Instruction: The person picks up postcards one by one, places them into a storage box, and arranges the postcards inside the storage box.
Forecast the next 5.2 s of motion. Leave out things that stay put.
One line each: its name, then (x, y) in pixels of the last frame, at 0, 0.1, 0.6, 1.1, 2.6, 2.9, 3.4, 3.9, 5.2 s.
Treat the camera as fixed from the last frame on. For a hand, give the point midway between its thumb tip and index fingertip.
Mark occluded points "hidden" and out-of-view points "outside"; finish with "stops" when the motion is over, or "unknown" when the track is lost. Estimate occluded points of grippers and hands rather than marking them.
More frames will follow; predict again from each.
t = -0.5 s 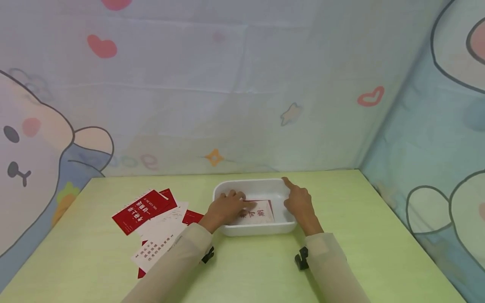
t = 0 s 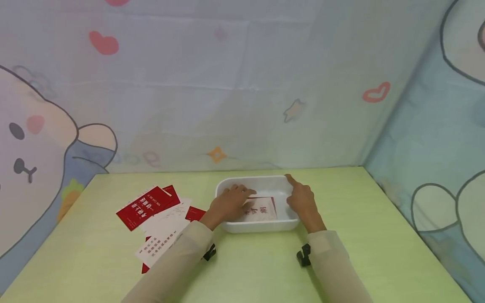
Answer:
left hand: (260, 195) (259, 194) (255, 193) (253, 182) (227, 174) (218, 174) (200, 177) (187, 182) (172, 194)

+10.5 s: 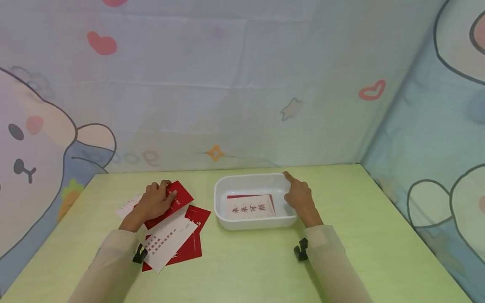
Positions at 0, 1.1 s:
red postcard with large white characters: (164, 205) (183, 202)
left hand: (185, 185) (203, 183)

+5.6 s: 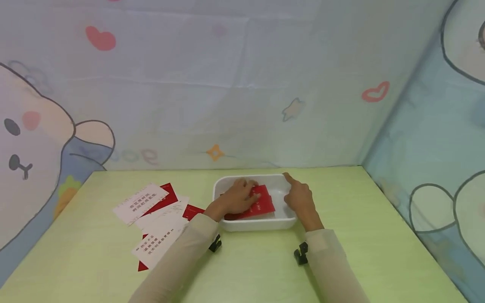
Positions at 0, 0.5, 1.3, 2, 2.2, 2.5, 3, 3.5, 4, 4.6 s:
left hand: (264, 188) (265, 193) (264, 194) (264, 194) (264, 193) (264, 192) (265, 187) (263, 181) (252, 176) (237, 171)

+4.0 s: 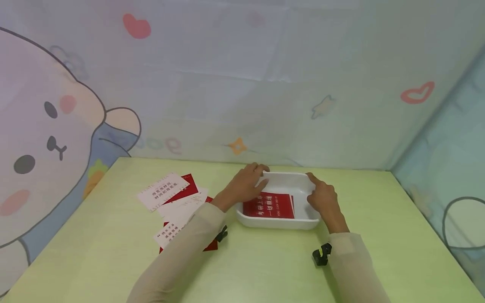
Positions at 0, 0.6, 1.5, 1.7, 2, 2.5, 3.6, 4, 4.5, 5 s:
left hand: (273, 174) (257, 168) (239, 166) (236, 166) (230, 167) (220, 170) (196, 174) (188, 178) (185, 185) (183, 188)

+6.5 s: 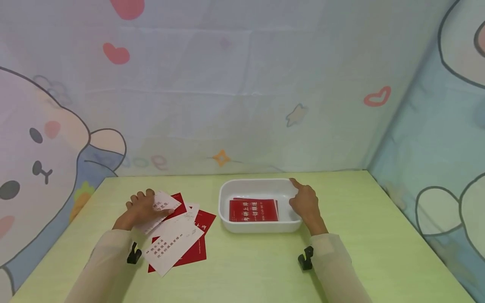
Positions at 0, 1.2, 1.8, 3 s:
white postcard with two lines of red text: (155, 211) (176, 206) (196, 201) (226, 200)
left hand: (175, 200) (195, 184) (214, 180) (241, 180)

